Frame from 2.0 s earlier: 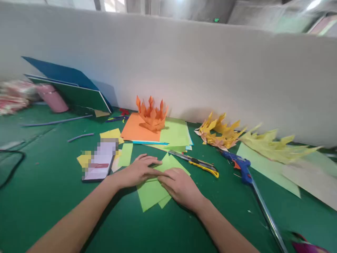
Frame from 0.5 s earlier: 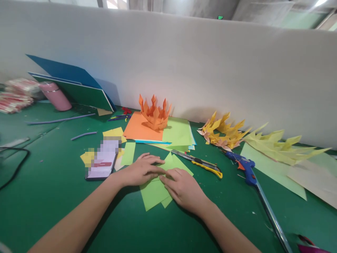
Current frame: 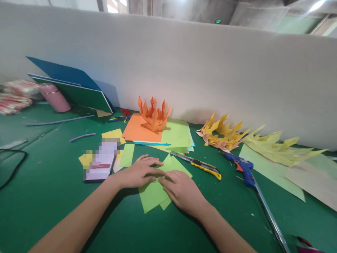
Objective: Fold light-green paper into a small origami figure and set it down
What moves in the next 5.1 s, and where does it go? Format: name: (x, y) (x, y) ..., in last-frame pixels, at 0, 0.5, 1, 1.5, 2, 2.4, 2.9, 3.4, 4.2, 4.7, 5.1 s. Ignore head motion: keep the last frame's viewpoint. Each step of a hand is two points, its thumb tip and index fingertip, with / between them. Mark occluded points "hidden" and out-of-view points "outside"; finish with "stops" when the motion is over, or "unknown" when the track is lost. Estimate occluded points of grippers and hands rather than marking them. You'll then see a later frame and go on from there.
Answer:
light-green paper sheet: (155, 191) (158, 189) (160, 186) (160, 187) (159, 188) (152, 194) (151, 197) (163, 186) stops
yellow utility knife: (201, 165) (201, 165) (201, 165) (201, 165) (201, 165) (201, 165) (201, 165) (197, 164) (192, 172) (194, 172) (195, 174)
left hand: (155, 177)/(166, 177) (155, 178)/(166, 177) (155, 178)/(165, 177) (155, 178)/(166, 176) (156, 178)/(166, 177) (151, 174)/(165, 176) (152, 174)/(165, 177) (154, 175)/(165, 177) (159, 181)/(163, 175) (159, 172)/(166, 174) (157, 173)/(166, 173)
right hand: (164, 187)/(158, 181) (170, 186)/(163, 184) (178, 183)/(171, 185) (178, 183)/(168, 180) (172, 187)/(164, 184) (155, 190)/(152, 186) (154, 194)/(147, 190) (193, 174)/(188, 176) (196, 174)/(183, 170) (190, 173)/(180, 171) (192, 176)/(182, 175)

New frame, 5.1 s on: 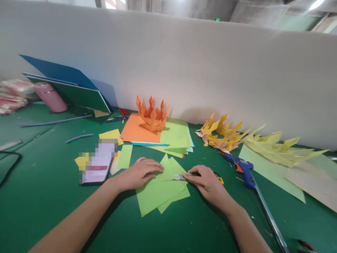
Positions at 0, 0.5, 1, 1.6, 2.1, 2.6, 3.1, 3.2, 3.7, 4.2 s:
light-green paper sheet: (160, 188) (160, 188) (159, 188) (158, 188) (157, 190) (156, 191) (155, 193) (155, 193) (159, 188) (160, 188)
yellow utility knife: (194, 176) (192, 181) (189, 182) (184, 181) (180, 182) (173, 183) (170, 184) (169, 184) (184, 171) (194, 166)
left hand: (155, 174)/(165, 174) (154, 175)/(163, 174) (155, 174)/(163, 175) (153, 171)/(163, 175) (154, 171)/(163, 176) (154, 171)/(164, 176) (153, 170)/(163, 176) (153, 170)/(163, 176) (157, 174)/(163, 176) (159, 182)/(166, 165)
right hand: (190, 177)/(181, 176) (191, 183)/(180, 180) (188, 183)/(177, 180) (181, 183)/(171, 179) (177, 184)/(168, 181) (172, 185)/(164, 181) (169, 186)/(161, 183) (169, 186)/(161, 183) (191, 177)/(180, 167) (196, 168)/(188, 164)

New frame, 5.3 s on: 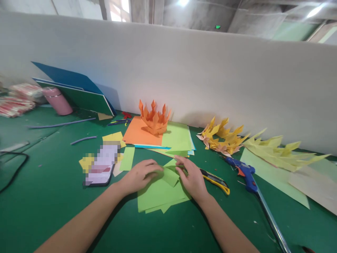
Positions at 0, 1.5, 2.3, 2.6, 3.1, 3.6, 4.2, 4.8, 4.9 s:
light-green paper offcut strip: (171, 174) (179, 149) (180, 146) stops
left hand: (155, 172)/(163, 173) (145, 162)/(147, 160) (155, 164)/(156, 170) (158, 161)/(155, 166) (157, 163)/(155, 166) (154, 165)/(154, 169) (154, 170)/(154, 171) (152, 171)/(154, 175) (151, 167)/(154, 173)
right hand: (178, 167)/(173, 158) (189, 159)/(186, 152) (169, 174)/(168, 166) (168, 175)/(167, 167) (174, 170)/(171, 169) (170, 174)/(170, 167) (175, 169)/(172, 167) (171, 173)/(170, 169) (172, 172)/(170, 168)

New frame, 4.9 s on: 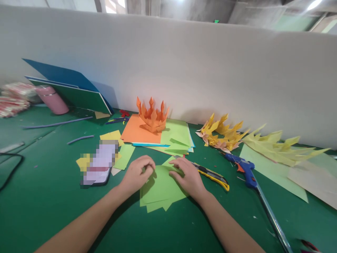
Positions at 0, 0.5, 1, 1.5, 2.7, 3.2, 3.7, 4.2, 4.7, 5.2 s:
light-green paper sheet: (162, 183) (164, 182) (167, 175) (162, 173) (161, 171) (163, 176) (165, 176) (169, 180) (169, 181) (169, 185)
left hand: (150, 165)/(153, 171) (156, 167)/(153, 171) (154, 164)/(152, 165) (152, 160)/(149, 161) (159, 161)/(157, 163) (161, 171)/(153, 176) (161, 172)/(155, 173) (164, 176)/(158, 175) (164, 175)/(160, 175) (163, 176)/(164, 177)
right hand: (171, 170)/(169, 166) (173, 166)/(175, 155) (181, 159)/(181, 161) (179, 163)/(176, 160) (178, 172)/(169, 167) (163, 173)/(162, 172) (163, 173)/(166, 173) (164, 173)/(162, 172) (165, 172)/(163, 169) (167, 167)/(167, 171)

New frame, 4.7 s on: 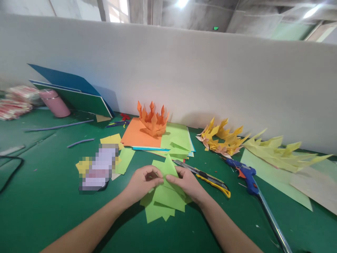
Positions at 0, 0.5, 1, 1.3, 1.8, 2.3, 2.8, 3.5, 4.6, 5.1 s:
light-green paper sheet: (169, 186) (169, 190) (169, 195) (168, 195) (170, 196) (170, 199) (168, 200) (165, 192) stops
left hand: (164, 180)/(160, 180) (163, 181)/(164, 183) (164, 183)/(166, 183) (164, 184)/(156, 176) (163, 185)/(159, 181) (160, 185)/(169, 183) (157, 187)/(172, 177) (153, 181)/(162, 172) (155, 182)/(161, 182) (154, 182)/(161, 181)
right hand: (165, 177)/(163, 174) (167, 172)/(168, 176) (167, 172)/(171, 177) (167, 171)/(169, 174) (170, 169)/(173, 172) (169, 170)/(174, 174) (169, 171)/(171, 171) (165, 176)/(161, 178) (163, 178)/(154, 163) (166, 179)/(160, 168)

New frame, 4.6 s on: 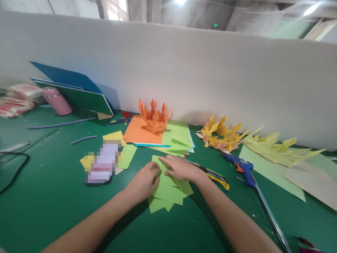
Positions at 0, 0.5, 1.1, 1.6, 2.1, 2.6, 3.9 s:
light-green paper sheet: (168, 186) (168, 185) (172, 182) (175, 188) (177, 195) (176, 198) (161, 158)
left hand: (156, 177)/(162, 177) (156, 176)/(162, 175) (156, 177)/(161, 178) (164, 181)/(167, 174) (165, 186)/(175, 183) (165, 188)/(178, 177) (152, 156)/(144, 137)
right hand: (165, 173)/(156, 159) (167, 173)/(161, 164) (191, 193)/(194, 205) (172, 159)/(173, 159) (172, 161)/(173, 162) (174, 162)/(176, 164) (182, 157)/(176, 162)

